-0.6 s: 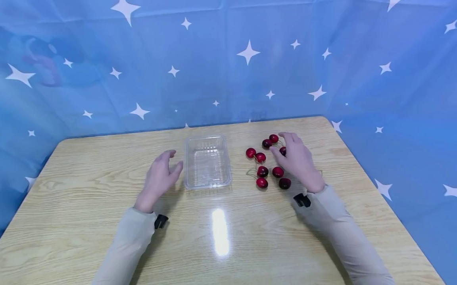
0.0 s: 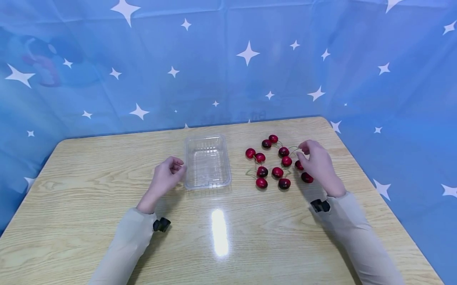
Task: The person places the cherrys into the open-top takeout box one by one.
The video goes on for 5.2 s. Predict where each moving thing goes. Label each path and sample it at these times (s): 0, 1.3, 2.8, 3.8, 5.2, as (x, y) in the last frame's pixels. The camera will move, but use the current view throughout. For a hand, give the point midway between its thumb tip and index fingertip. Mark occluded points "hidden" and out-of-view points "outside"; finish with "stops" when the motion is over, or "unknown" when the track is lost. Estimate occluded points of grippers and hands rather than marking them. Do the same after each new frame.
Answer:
pair of red cherries on joined stems: (303, 171) (303, 171) (300, 171) (282, 164) (242, 155)
right hand: (305, 150) (316, 172) (317, 170) (299, 163) (258, 154)

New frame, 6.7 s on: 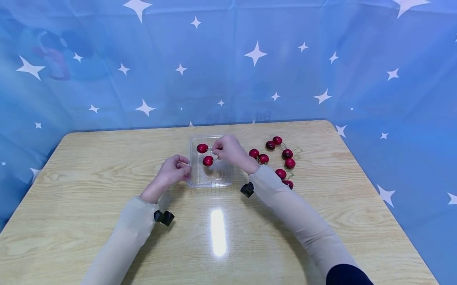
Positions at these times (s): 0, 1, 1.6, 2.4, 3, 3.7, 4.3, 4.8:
right hand: (218, 152) (215, 157) (219, 148) (230, 144) (239, 142) (252, 141) (268, 138) (287, 136)

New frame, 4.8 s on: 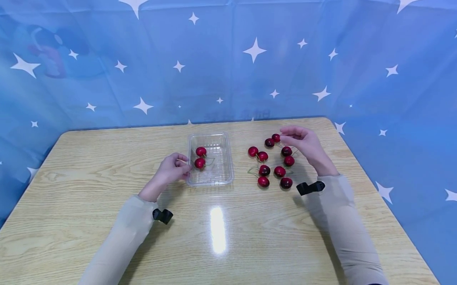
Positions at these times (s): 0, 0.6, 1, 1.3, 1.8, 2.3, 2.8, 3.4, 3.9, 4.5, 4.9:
pair of red cherries on joined stems: (288, 156) (288, 156) (288, 156) (288, 156) (288, 156) (289, 158) (285, 154) (279, 149) (272, 148) (259, 145) (248, 146)
right hand: (286, 134) (302, 136) (306, 138) (307, 141) (304, 146) (302, 147) (298, 145) (293, 140) (286, 137) (273, 135) (261, 135)

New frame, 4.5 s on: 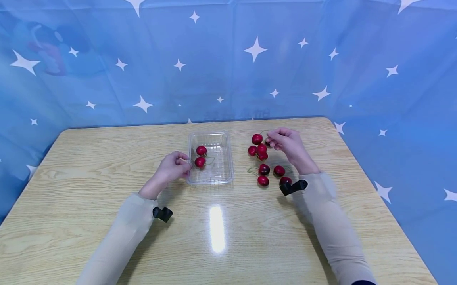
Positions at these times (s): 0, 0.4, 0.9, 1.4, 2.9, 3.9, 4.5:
pair of red cherries on joined stems: (259, 144) (248, 145) (231, 147) (221, 150) (217, 153) stops
right hand: (273, 134) (261, 135) (245, 138) (233, 141) (233, 141) (259, 135) (277, 133)

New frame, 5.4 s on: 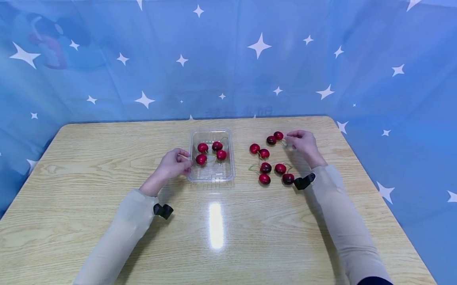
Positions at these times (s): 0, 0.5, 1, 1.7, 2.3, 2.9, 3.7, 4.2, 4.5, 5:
pair of red cherries on joined stems: (275, 138) (275, 138) (274, 138) (272, 138) (271, 136) (269, 134) (260, 131) (252, 130) (243, 131) (226, 141)
right hand: (292, 136) (292, 142) (293, 144) (292, 143) (292, 141) (290, 138) (281, 134) (273, 133) (265, 134) (247, 142)

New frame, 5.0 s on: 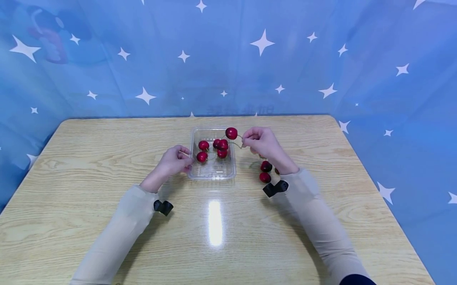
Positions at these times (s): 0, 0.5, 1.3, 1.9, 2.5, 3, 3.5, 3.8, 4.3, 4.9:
pair of red cherries on joined stems: (227, 139) (210, 153) (202, 164) (204, 168) (208, 169) stops
right hand: (249, 141) (232, 152) (222, 162) (222, 160) (229, 151) (238, 146) (251, 144) (259, 142) (273, 140) (285, 143)

